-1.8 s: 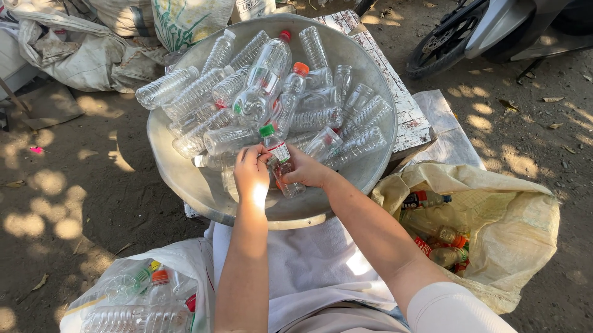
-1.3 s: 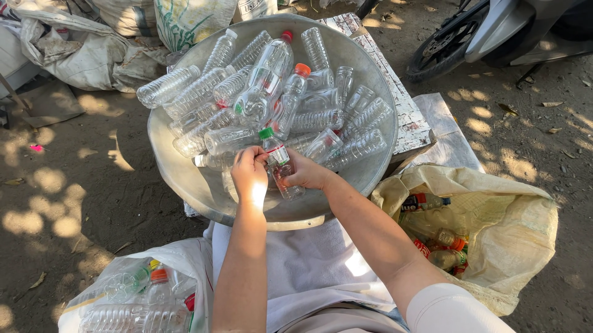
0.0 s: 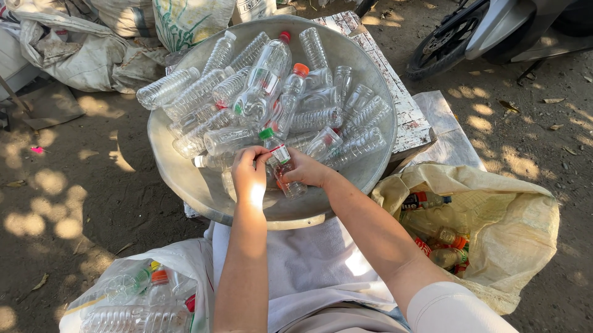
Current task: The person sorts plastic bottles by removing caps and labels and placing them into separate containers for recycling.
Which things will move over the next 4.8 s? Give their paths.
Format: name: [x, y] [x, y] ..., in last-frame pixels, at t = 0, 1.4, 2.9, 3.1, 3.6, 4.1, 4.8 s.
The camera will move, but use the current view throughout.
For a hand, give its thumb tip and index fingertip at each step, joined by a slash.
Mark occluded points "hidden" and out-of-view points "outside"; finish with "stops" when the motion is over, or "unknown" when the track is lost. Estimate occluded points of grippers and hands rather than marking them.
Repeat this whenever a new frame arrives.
left hand: [272, 151]/[266, 153] [266, 154]/[264, 158] [263, 154]/[262, 157] [262, 155]/[262, 156] [261, 155]/[262, 157] [259, 154]/[261, 156] [255, 152]/[255, 154]

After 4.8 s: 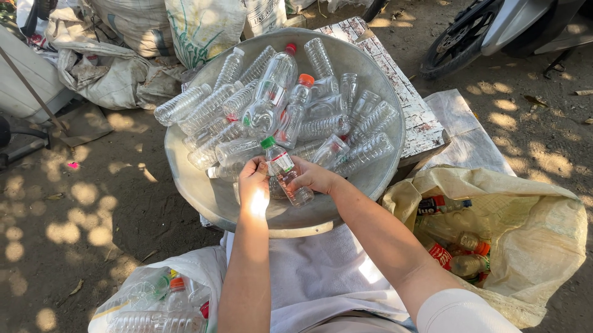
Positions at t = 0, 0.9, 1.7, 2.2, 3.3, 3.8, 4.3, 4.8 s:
white and red bottle label: [281, 164] [281, 166] [280, 166] [283, 171] [259, 165] stops
left hand: [264, 160]/[264, 162] [262, 162]/[263, 162] [261, 162]/[263, 162] [260, 161]/[261, 161] [270, 161]/[276, 164] [259, 158]/[266, 161] [256, 157]/[262, 158] [251, 160]/[260, 162]
right hand: [289, 192]/[280, 166] [291, 193]/[280, 167] [290, 194]/[280, 168] [293, 199]/[276, 167] [284, 177]/[282, 150] [279, 173]/[287, 144] [282, 169]/[289, 143] [284, 166]/[291, 144]

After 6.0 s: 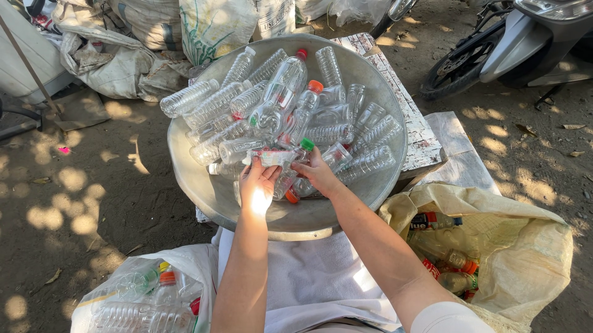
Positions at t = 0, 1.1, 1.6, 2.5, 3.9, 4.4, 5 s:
white and red bottle label: [273, 158] [295, 173] [289, 167] [263, 158] stops
left hand: [255, 153]/[262, 156] [295, 165]/[289, 153] [281, 166]/[283, 160] [271, 155]/[276, 169] [266, 155]/[269, 156] [264, 150]/[268, 153] [263, 155]/[268, 160]

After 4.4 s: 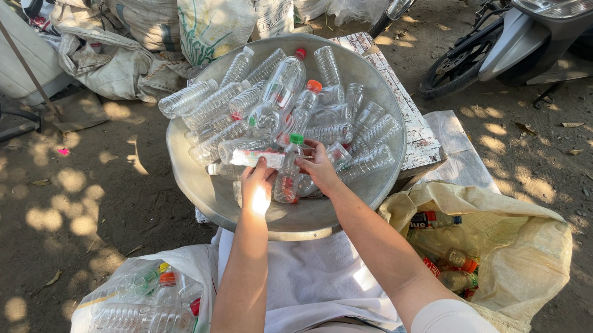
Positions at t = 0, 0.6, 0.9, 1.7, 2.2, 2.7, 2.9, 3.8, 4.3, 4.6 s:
small clear bottle with green cap: [289, 169] [290, 169] [290, 169] [289, 171] [279, 190] stops
white and red bottle label: [258, 159] [259, 160] [260, 160] [263, 162] [258, 164] [267, 165] [271, 163] [240, 182] outside outside
left hand: [263, 150]/[267, 153] [263, 155]/[268, 160] [263, 156]/[267, 163] [263, 156]/[267, 163] [263, 157]/[274, 152] [275, 159]/[278, 156] [280, 156]/[281, 156] [227, 183]/[221, 177] outside outside
right hand: [296, 158]/[306, 140] [299, 155]/[306, 140] [299, 156]/[306, 141] [300, 157]/[305, 142] [299, 160]/[304, 144] [292, 162]/[290, 156] [286, 166]/[284, 160] [261, 180]/[259, 174] outside/[128, 327] outside

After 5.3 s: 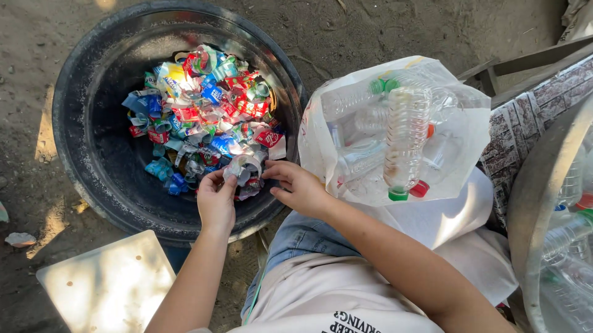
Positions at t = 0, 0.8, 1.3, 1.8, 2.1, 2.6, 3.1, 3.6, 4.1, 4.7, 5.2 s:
left hand: [235, 174]/[225, 173] [297, 157]/[302, 141] [511, 257]/[533, 261] outside [513, 328]/[530, 324] [511, 322]/[518, 312] [565, 328]/[592, 331] [558, 325]/[580, 309] outside [548, 270]/[566, 252] [540, 262]/[571, 265]
right hand: [273, 189]/[263, 176] [325, 207]/[315, 191] [523, 306]/[532, 290] outside outside outside outside outside/[588, 332] outside/[578, 315] [539, 312]/[527, 299] [541, 321]/[561, 310]

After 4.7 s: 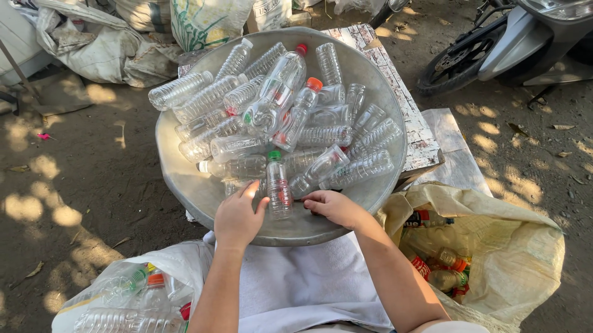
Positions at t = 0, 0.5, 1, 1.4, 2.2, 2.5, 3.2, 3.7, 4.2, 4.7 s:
left hand: [267, 200]/[256, 182] [260, 205]/[261, 186] [347, 256]/[340, 208] [304, 276]/[299, 225] [283, 227]/[259, 196] [297, 238]/[291, 233] [430, 261]/[432, 242] [424, 259]/[414, 255] [421, 249]/[415, 246] [432, 261]/[413, 267]
right hand: [305, 203]/[302, 201] [310, 204]/[305, 185] [331, 171]/[290, 170] [340, 170]/[304, 159] [337, 175]/[316, 155] [348, 193]/[344, 201] [434, 236]/[437, 244] [404, 295]/[391, 292] [415, 276]/[412, 282] [431, 289]/[419, 287]

